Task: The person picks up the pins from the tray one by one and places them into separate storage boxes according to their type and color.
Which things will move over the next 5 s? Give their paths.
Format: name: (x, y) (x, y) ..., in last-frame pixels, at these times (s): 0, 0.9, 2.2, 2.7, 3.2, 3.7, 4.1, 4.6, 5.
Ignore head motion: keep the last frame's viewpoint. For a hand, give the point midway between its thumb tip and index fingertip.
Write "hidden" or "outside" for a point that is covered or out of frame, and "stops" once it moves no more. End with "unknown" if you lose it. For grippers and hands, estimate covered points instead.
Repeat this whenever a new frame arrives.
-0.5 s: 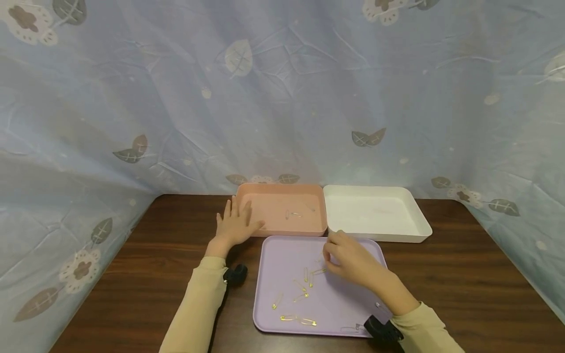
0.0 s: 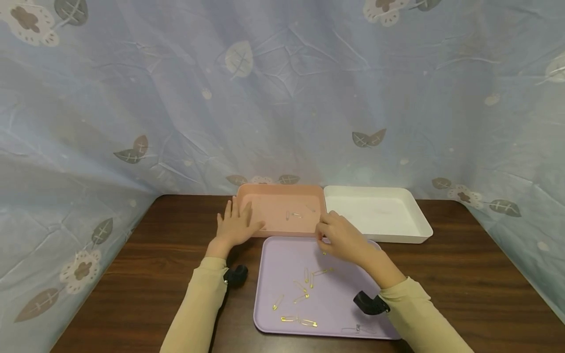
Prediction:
silver safety pin: (321, 248) (314, 218) stops
right hand: (319, 239) (315, 218) (318, 206) (328, 212) (344, 227) (358, 246) (368, 259) (378, 282) (378, 298)

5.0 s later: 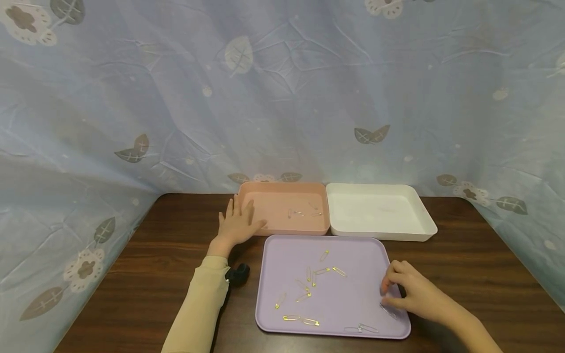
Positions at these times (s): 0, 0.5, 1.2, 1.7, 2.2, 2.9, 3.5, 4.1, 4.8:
silver safety pin: (388, 310) (383, 308) (380, 308) (380, 305) (365, 287) (344, 256) (318, 238) (294, 217) (282, 211)
right hand: (380, 299) (378, 304) (376, 305) (377, 298) (364, 279) (343, 249) (317, 231) (294, 219) (283, 212)

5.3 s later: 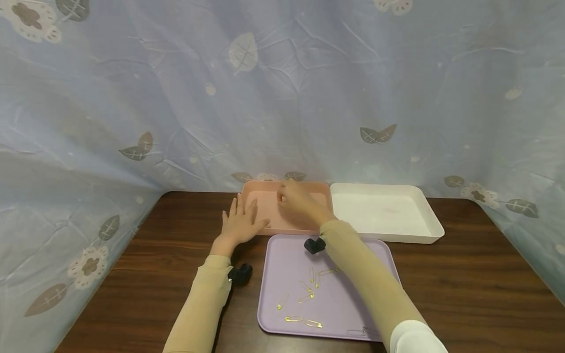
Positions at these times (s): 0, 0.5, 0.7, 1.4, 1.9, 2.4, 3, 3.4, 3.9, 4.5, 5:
right hand: (280, 201) (278, 199) (279, 200) (296, 209) (318, 219) (339, 230) (367, 255) (374, 277) (375, 306) (374, 325) (373, 316)

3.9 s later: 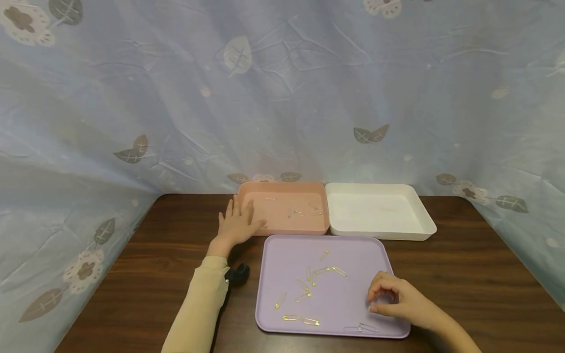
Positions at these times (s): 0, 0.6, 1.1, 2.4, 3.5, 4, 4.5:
silver safety pin: (368, 327) (368, 327) (365, 317) (360, 298) (323, 251) (315, 240) (297, 222)
right hand: (370, 302) (369, 321) (368, 313) (362, 294) (327, 248) (314, 235) (300, 223)

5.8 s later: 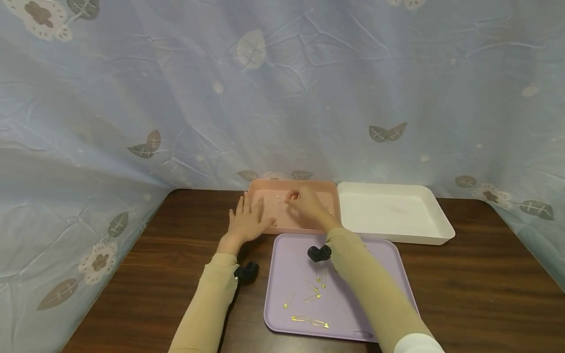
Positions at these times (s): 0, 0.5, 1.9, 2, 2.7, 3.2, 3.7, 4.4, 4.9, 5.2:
right hand: (286, 201) (289, 204) (319, 221) (323, 224) (341, 249) (347, 271) (363, 302) (367, 326) stops

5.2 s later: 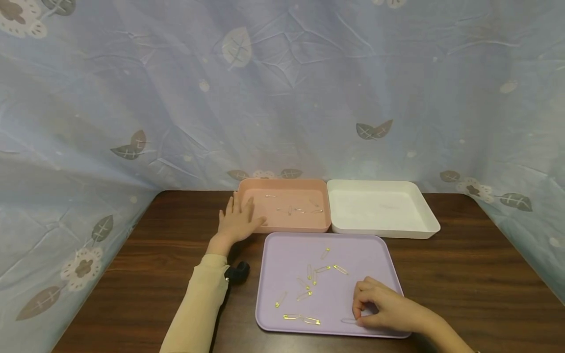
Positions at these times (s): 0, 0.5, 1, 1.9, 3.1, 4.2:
silver safety pin: (350, 321) (350, 318) (350, 302) (322, 268) (293, 222) (284, 197)
right hand: (356, 321) (356, 317) (355, 300) (328, 263) (297, 221) (288, 198)

